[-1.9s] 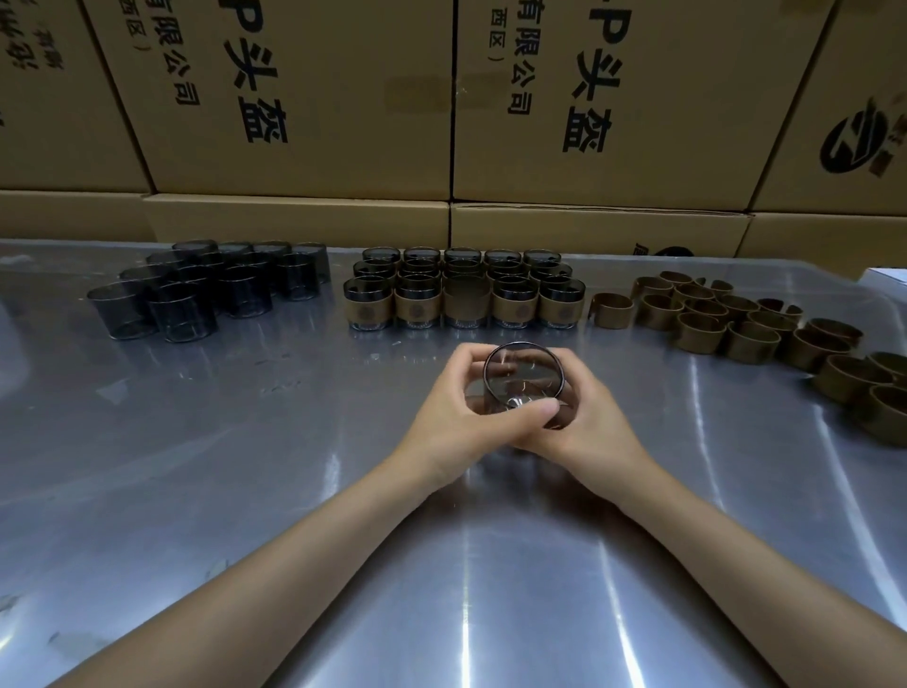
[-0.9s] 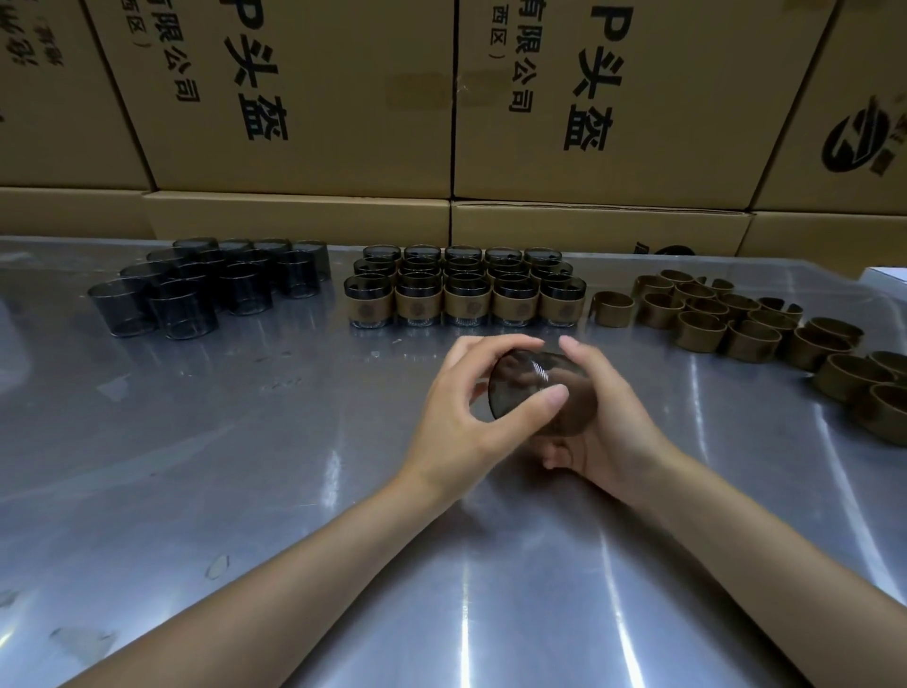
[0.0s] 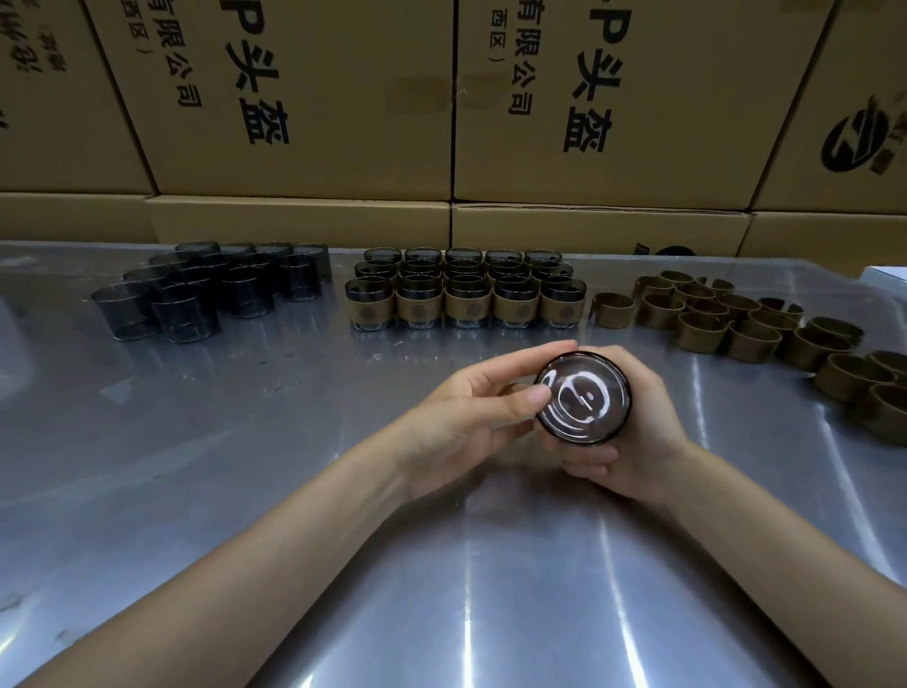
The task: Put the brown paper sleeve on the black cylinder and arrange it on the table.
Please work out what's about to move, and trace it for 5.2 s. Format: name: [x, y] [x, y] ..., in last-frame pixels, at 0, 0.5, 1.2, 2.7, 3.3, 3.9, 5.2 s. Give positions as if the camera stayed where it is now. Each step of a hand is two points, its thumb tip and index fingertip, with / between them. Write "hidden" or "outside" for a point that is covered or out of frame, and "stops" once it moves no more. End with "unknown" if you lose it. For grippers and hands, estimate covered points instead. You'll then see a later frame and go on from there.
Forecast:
smoky black glass cup: [582, 400] [575, 392] [547, 370] [517, 385] [513, 396] stops
brown paper sleeve: [614, 311] [614, 311] [614, 311] [614, 311] [614, 311] [614, 311] [571, 334]
left hand: [557, 405]/[581, 355] [597, 455]/[575, 364] [510, 334]/[526, 350] [511, 419]/[506, 337] [525, 422]/[507, 350] [463, 385]/[474, 372] [459, 335]/[477, 364]
right hand: [577, 348]/[545, 402] [570, 364]/[534, 399] [555, 339]/[547, 348] [541, 382]/[525, 354] [497, 434]/[517, 374] [601, 373]/[611, 348] [574, 350]/[563, 353]

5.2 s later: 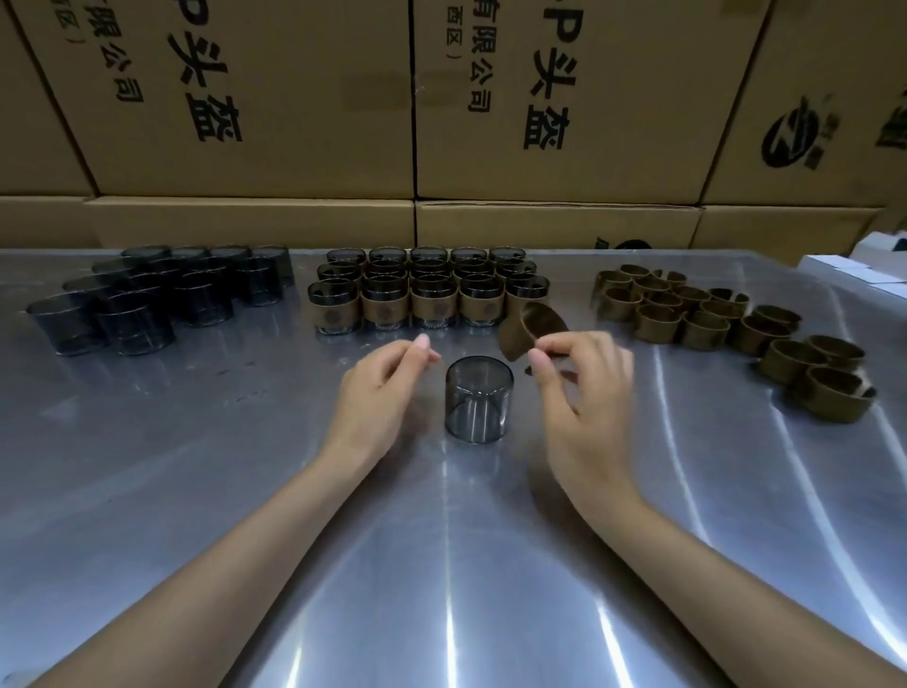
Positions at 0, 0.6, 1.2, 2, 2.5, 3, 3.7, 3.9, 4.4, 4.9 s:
smoky black glass cup: [479, 400] [479, 400] [486, 407] [497, 400] [496, 393] [515, 389] [516, 426] [521, 439] [494, 434] [495, 409]
brown paper sleeve: [533, 333] [483, 363] [487, 379] [500, 358] [493, 356] [514, 366] [516, 415] [521, 422] [493, 425] [495, 411]
left hand: [425, 337]/[444, 365] [450, 346]/[454, 393] [470, 365]/[474, 357] [473, 342]/[508, 347] [457, 334]/[504, 349] [499, 349]/[522, 390] [493, 420]/[519, 404] [492, 440]/[514, 408] [451, 328]/[465, 418] [482, 373]/[478, 391]
right hand: [537, 348]/[526, 352] [490, 380]/[492, 320] [513, 364]/[481, 354] [511, 353]/[495, 341] [515, 337]/[494, 344] [531, 344]/[527, 327] [557, 413]/[471, 402] [518, 407]/[460, 390] [527, 339]/[533, 422] [481, 408]/[512, 397]

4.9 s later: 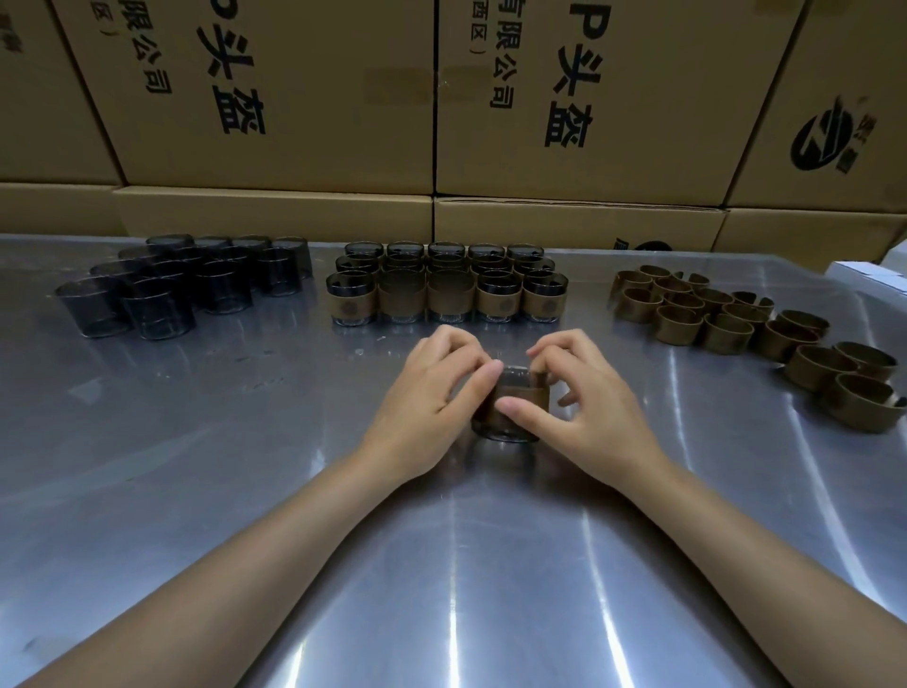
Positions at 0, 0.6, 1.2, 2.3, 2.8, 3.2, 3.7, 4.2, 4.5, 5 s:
smoky black glass cup: [512, 403] [550, 340] [553, 321] stops
brown paper sleeve: [512, 406] [548, 345] [552, 325] stops
smoky black glass cup: [159, 308] [159, 308] [159, 308] [159, 308] [154, 294] [217, 324] [475, 382] [502, 366] [493, 377] [479, 392]
left hand: [500, 366]/[494, 385] [383, 343]/[374, 309] [349, 337]/[327, 303] [344, 343]/[347, 327] [221, 319]/[169, 271] [235, 329]/[229, 308] [486, 406]/[485, 391] [518, 402]/[488, 330] [524, 409]/[484, 351] [465, 344]/[461, 374]
right hand: [498, 402]/[528, 392] [536, 340]/[571, 305] [549, 320]/[583, 279] [525, 370]/[528, 361] [509, 392]/[511, 386] [510, 394]/[511, 386] [472, 442]/[487, 387] [483, 412]/[493, 348] [481, 416]/[485, 357] [449, 440]/[472, 367]

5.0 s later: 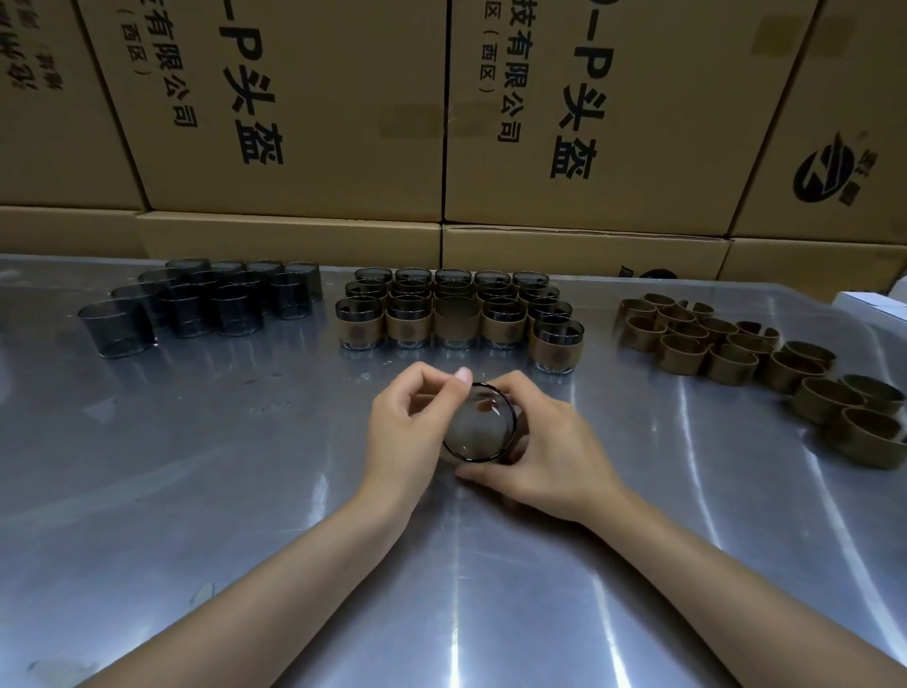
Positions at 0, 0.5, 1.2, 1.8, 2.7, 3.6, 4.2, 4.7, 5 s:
smoky black glass cup: [480, 423] [499, 396] [507, 385] [505, 409] [516, 430] [508, 422] [517, 380] [495, 387] [496, 392]
left hand: [468, 372]/[464, 401] [514, 419]/[496, 363] [524, 417]/[491, 350] [527, 419]/[514, 391] [508, 372]/[508, 399] [556, 429]/[501, 391] [463, 353]/[482, 364] [474, 392]/[474, 362] [477, 418]/[478, 350]
right hand: [451, 467]/[475, 395] [472, 441]/[495, 388] [470, 412]/[497, 390] [522, 347]/[476, 392] [521, 365]/[507, 428] [520, 368]/[510, 418] [540, 348]/[507, 359] [510, 379]/[482, 366] [501, 377]/[482, 367]

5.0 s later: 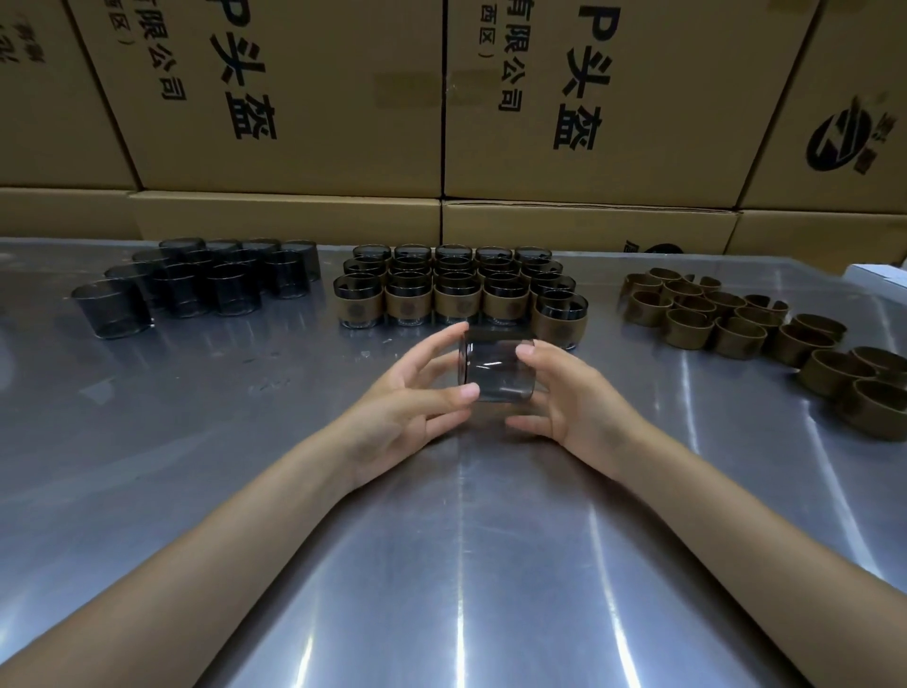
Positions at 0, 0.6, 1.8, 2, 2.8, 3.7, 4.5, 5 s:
smoky black glass cup: [497, 366] [483, 369] [492, 388] [490, 390] [488, 392] [478, 396] [477, 390] [482, 389]
brown paper sleeve: [689, 329] [689, 329] [689, 329] [689, 329] [695, 330] [527, 375] [482, 354] [489, 354]
left hand: [479, 393]/[479, 325] [468, 388]/[472, 335] [495, 412]/[484, 346] [497, 405]/[473, 338] [478, 371]/[474, 339] [509, 410]/[504, 350] [452, 342]/[480, 334] [473, 347]/[490, 332]
right hand: [503, 352]/[484, 343] [505, 347]/[487, 334] [472, 422]/[490, 361] [473, 422]/[490, 352] [664, 345]/[675, 317] [496, 372]/[506, 366] [483, 386]/[488, 336] [495, 372]/[497, 328]

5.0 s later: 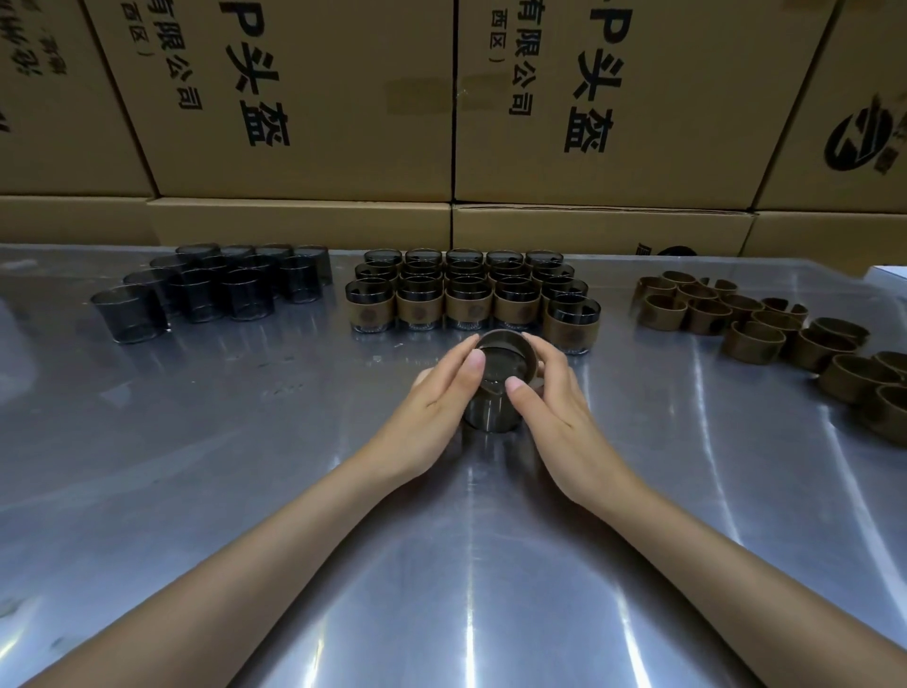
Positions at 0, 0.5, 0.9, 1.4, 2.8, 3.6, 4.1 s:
smoky black glass cup: [495, 394] [498, 396] [509, 392] [512, 380] [522, 436] [528, 415] [505, 349]
brown paper sleeve: [502, 360] [502, 363] [510, 356] [512, 368] [526, 414] [530, 419] [510, 353]
left hand: [486, 352]/[502, 337] [503, 357]/[509, 354] [489, 353]/[507, 340] [478, 349]/[510, 345] [470, 327]/[505, 407] [544, 408]/[522, 407] [514, 355]/[486, 312]
right hand: [508, 378]/[509, 334] [521, 358]/[501, 336] [530, 356]/[502, 336] [537, 345]/[524, 319] [563, 333]/[533, 405] [561, 343]/[542, 395] [563, 353]/[579, 328]

